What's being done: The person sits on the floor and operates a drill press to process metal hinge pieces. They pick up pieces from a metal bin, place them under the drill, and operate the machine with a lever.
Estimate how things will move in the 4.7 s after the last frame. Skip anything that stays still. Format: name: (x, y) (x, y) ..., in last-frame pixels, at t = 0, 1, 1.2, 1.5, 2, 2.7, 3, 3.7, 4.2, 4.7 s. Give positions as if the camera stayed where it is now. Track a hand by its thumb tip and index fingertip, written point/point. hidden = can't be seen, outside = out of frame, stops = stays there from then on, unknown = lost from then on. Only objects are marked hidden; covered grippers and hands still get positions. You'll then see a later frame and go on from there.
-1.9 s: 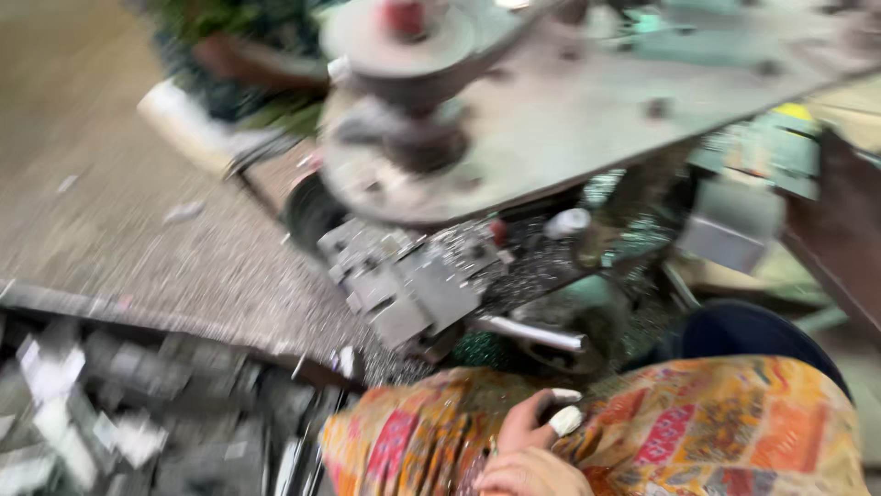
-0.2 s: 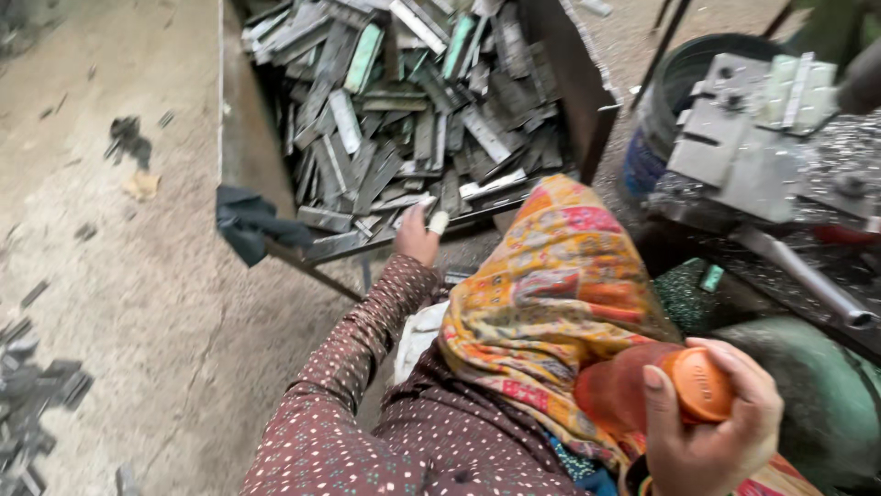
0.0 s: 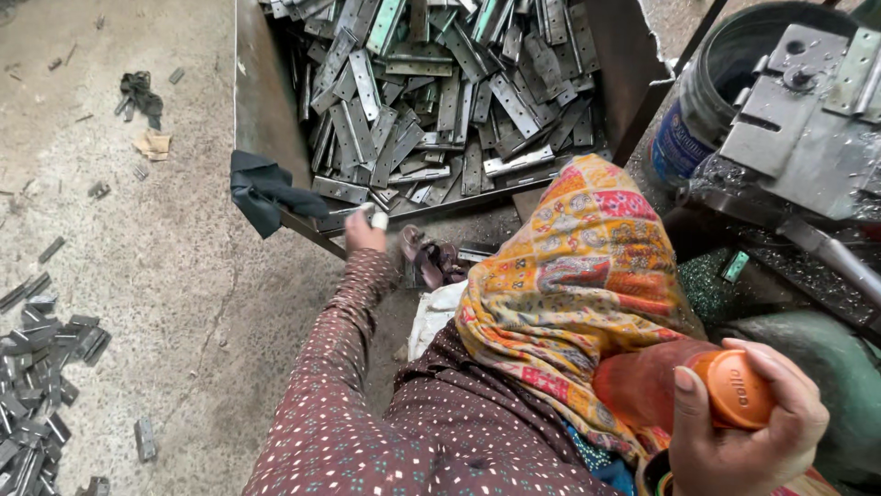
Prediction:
orange plastic water bottle: (681, 386) (698, 389) (697, 387) (702, 390) (708, 411) (721, 422) (695, 403) (714, 396) (731, 388) (656, 257)
left hand: (378, 220)/(366, 207) (351, 219)/(352, 173) (353, 216)/(357, 181) (362, 210)/(370, 196) (478, 140)/(480, 104) (357, 194)/(350, 202) (337, 211)/(330, 217) (548, 181)/(556, 88) (626, 428)/(677, 299) (595, 193)/(672, 197)
right hand: (679, 371)/(752, 376) (702, 379)/(780, 393) (698, 381)/(778, 391) (699, 384)/(780, 391) (731, 407)/(810, 412) (752, 428)/(834, 422) (708, 406)/(792, 401) (668, 389)/(768, 380) (666, 403)/(772, 377) outside

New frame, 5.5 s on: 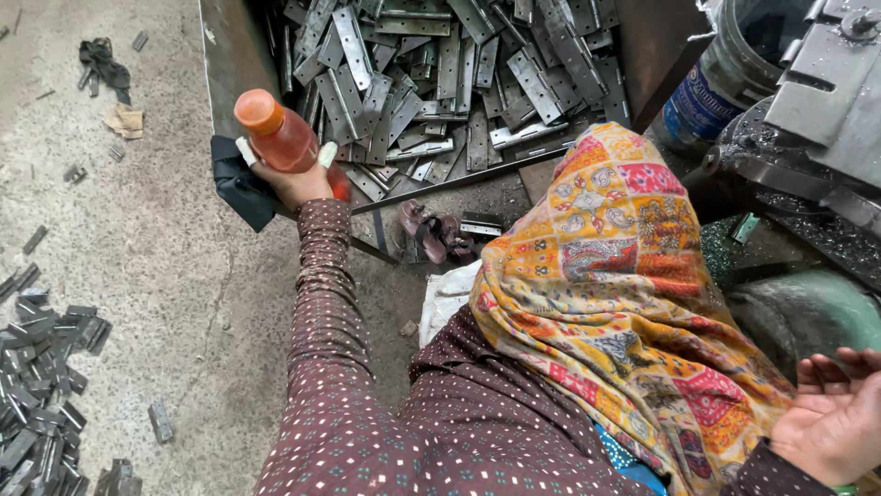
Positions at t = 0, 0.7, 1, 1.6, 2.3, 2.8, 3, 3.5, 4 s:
orange plastic water bottle: (289, 145) (306, 162) (323, 174) (335, 128) (126, 131) stops
steel hinge with holes: (340, 103) (340, 103) (340, 103) (340, 103) (256, 73) (188, 62) (284, 10) (693, 150) (763, 100)
steel drill press lever: (840, 201) (840, 201) (840, 201) (840, 201) (840, 201) (840, 201) (685, 172) (725, 236) (743, 236)
left hand: (337, 152)/(246, 144) (338, 154)/(264, 179) (346, 172)/(281, 194) (370, 171)/(333, 177) (292, 117)/(254, 104) (225, 124)/(219, 118) (325, 135)/(317, 114) (645, 190)/(654, 167) (705, 175)/(683, 137)
right hand: outside/(868, 362) outside/(849, 369) (874, 373)/(842, 366) (838, 363)/(826, 353) (633, 319)/(643, 304) (637, 233)/(648, 219) (718, 215)/(758, 216) (704, 272)/(739, 293) (696, 270)/(708, 277)

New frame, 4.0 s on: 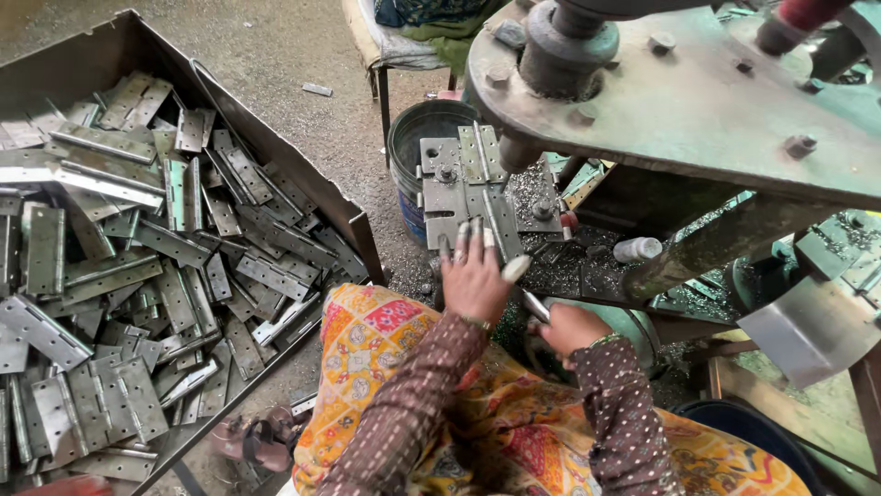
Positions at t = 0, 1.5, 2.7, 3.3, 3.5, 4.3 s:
steel hinge with holes: (491, 225) (479, 191) (472, 170) (456, 180) (467, 180) (513, 276)
steel drill press lever: (534, 306) (526, 335) (531, 326) (522, 327) (516, 343) (552, 338)
left hand: (508, 260)/(484, 237) (485, 234)/(477, 217) (471, 213)/(467, 208) (457, 222)/(453, 216) (464, 220)/(461, 216) (489, 285)/(487, 274)
right hand: (540, 328)/(552, 329) (532, 355)/(546, 346) (533, 349)/(549, 345) (520, 353)/(540, 349) (519, 365)/(536, 361) (565, 307)/(574, 301)

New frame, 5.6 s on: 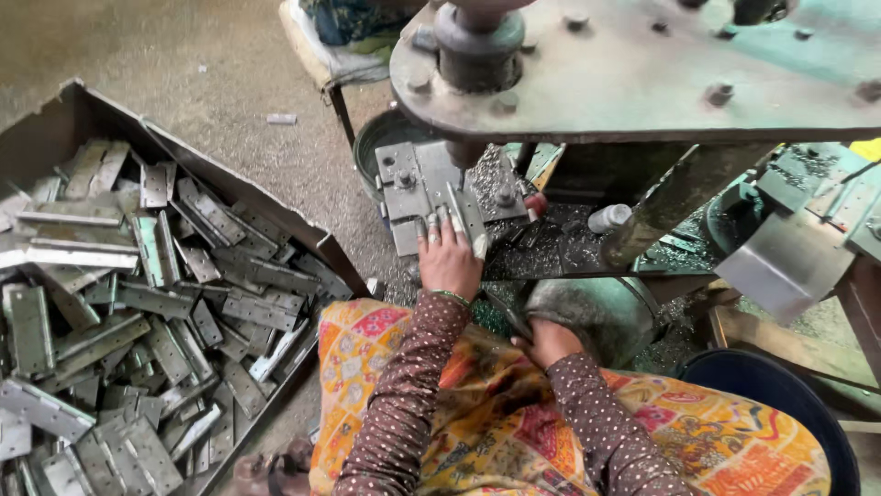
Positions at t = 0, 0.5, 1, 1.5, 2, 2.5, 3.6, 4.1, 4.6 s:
steel hinge with holes: (458, 216) (453, 223) (451, 205) (448, 199) (442, 187) (439, 174) stops
steel hinge with holes: (259, 310) (259, 310) (259, 310) (259, 310) (259, 310) (259, 310) (234, 293) (291, 289) (456, 247)
left hand: (467, 250)/(450, 223) (456, 257)/(445, 236) (453, 239)/(445, 222) (453, 242)/(446, 226) (454, 237)/(450, 224) (446, 224)/(443, 216) (258, 287)/(213, 282) (301, 300)/(296, 285) (453, 288)/(467, 274)

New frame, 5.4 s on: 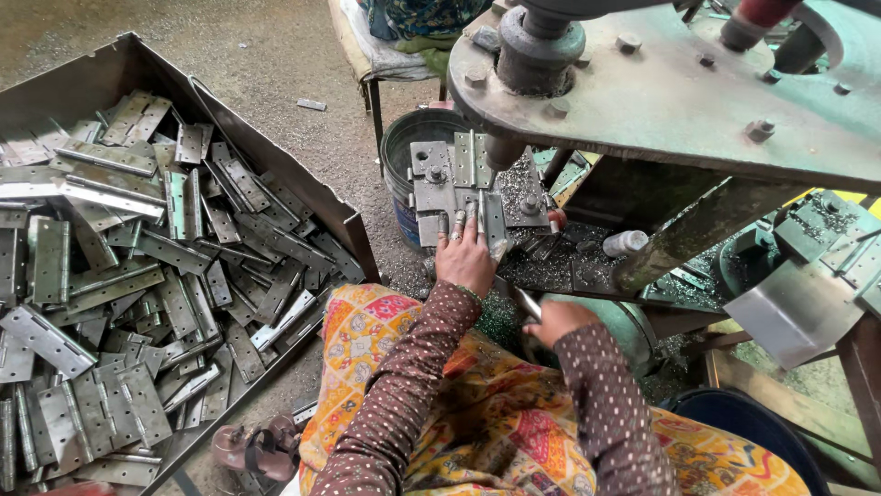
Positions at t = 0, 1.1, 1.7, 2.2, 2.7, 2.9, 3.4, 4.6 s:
steel hinge with holes: (480, 225) (488, 229) (491, 202) (483, 211) (483, 193) (481, 185) (483, 179) (492, 228)
steel drill press lever: (527, 303) (535, 313) (529, 324) (518, 339) (529, 321) (522, 332) (527, 335) (538, 321)
left hand: (485, 248)/(476, 228) (489, 247)/(474, 236) (495, 234)/(489, 226) (486, 236)/(481, 227) (489, 222)/(483, 210) (489, 223)/(483, 212) (485, 215)/(478, 218) (496, 271)/(494, 259)
right hand: (529, 334)/(547, 328) (532, 335)/(553, 331) (529, 350)/(547, 349) (523, 356)/(538, 350) (524, 345)/(544, 345) (521, 359)/(537, 355) (528, 349)/(546, 345) (558, 305)/(568, 299)

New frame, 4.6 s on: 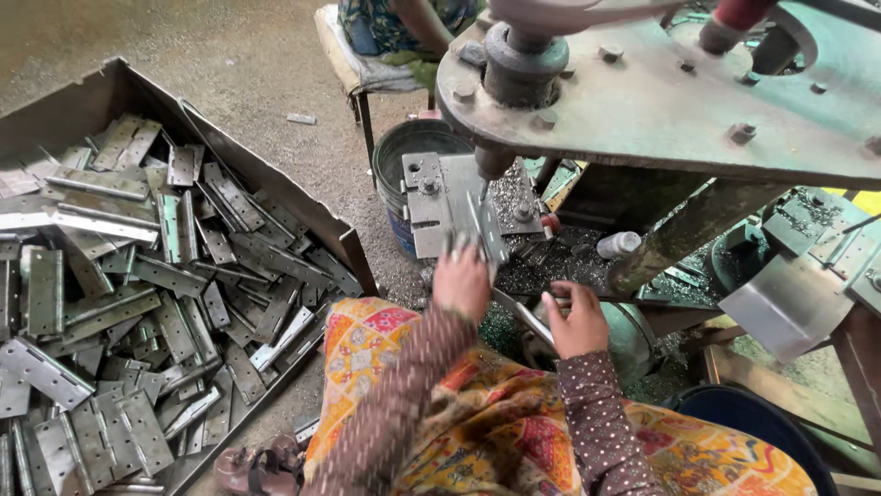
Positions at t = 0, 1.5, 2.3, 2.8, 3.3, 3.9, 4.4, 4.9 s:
steel hinge with holes: (476, 227) (473, 215) (465, 200) (463, 207) (467, 197) (465, 184) (459, 181) (465, 170)
steel drill press lever: (527, 317) (512, 319) (515, 317) (508, 331) (519, 316) (517, 313) (518, 316) (514, 325)
left hand: (483, 270)/(481, 258) (480, 247)/(466, 226) (468, 235)/(463, 222) (467, 240)/(462, 227) (472, 234)/(467, 224) (468, 230)/(463, 225) (463, 222)/(460, 219) (465, 222)/(463, 221)
right hand: (545, 301)/(555, 293) (518, 333)/(534, 317) (517, 345)/(533, 335) (513, 351)/(527, 338) (521, 339)/(536, 333) (517, 339)/(536, 335) (521, 337)/(537, 328) (515, 350)/(530, 346)

